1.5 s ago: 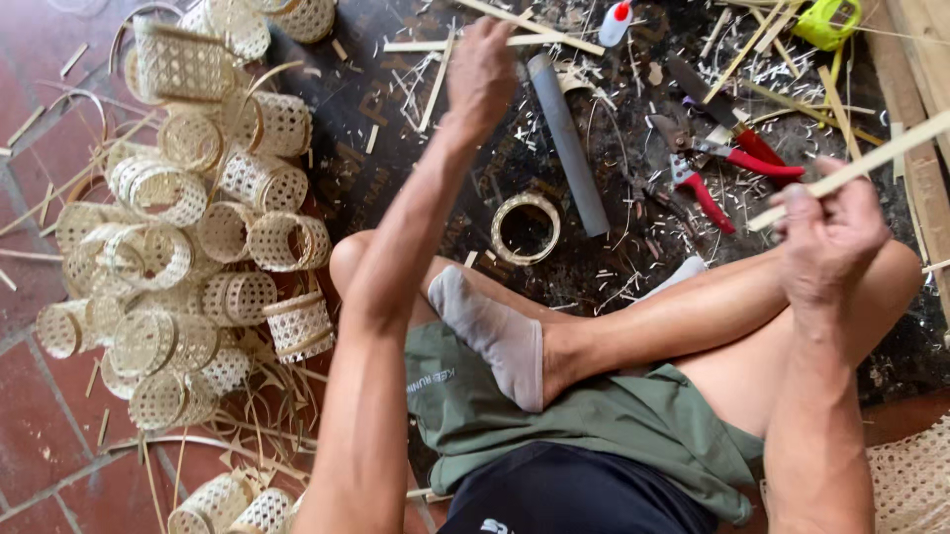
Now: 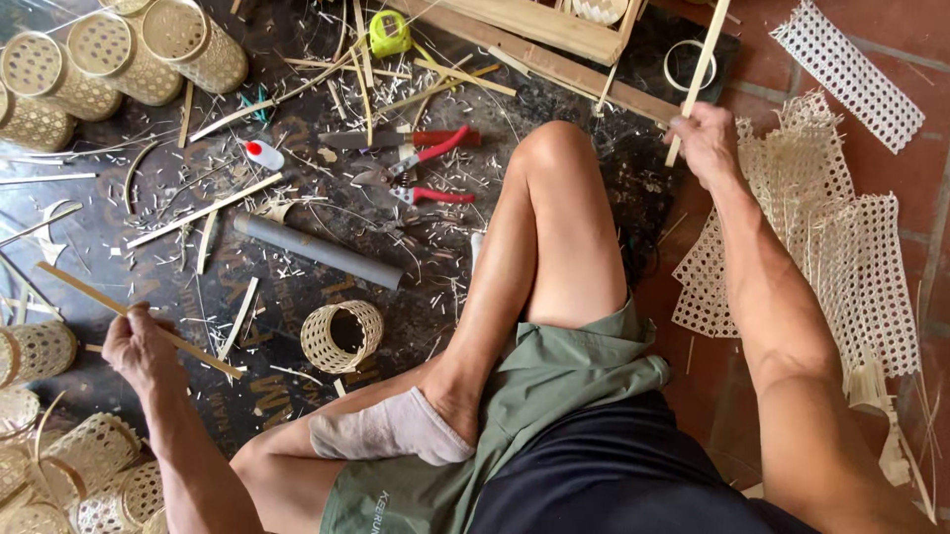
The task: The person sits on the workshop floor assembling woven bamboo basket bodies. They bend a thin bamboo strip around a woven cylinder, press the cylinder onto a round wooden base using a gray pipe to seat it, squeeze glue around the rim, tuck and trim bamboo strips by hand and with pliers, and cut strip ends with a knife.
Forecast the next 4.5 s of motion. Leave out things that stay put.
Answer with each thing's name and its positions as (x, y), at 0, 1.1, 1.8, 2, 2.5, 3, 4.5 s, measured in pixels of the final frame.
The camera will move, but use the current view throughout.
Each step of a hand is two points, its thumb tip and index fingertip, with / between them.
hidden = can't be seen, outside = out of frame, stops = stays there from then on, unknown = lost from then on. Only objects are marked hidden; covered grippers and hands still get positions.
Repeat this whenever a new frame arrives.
flat bamboo strip: (140, 320) (165, 352) (273, 284) (331, 274) (325, 347) (187, 353) (262, 381)
long pale bamboo strip: (701, 74) (718, 82) hidden hidden hidden hidden hidden
knife with red handle: (401, 138) (401, 138) (401, 138) (401, 138) (401, 138) (365, 109) (309, 394)
left hand: (125, 292)/(149, 299) (150, 345)/(168, 326) (271, 294)/(284, 286) (327, 289)/(340, 286) (329, 359)/(332, 338) (199, 340)/(166, 335) (257, 390)/(225, 392)
right hand: (672, 118)/(669, 111) (673, 126)/(680, 120) (587, 119)/(591, 116) (470, 152)/(467, 151) (353, 256)/(337, 265) (371, 108)/(351, 106) (274, 398)/(243, 371)

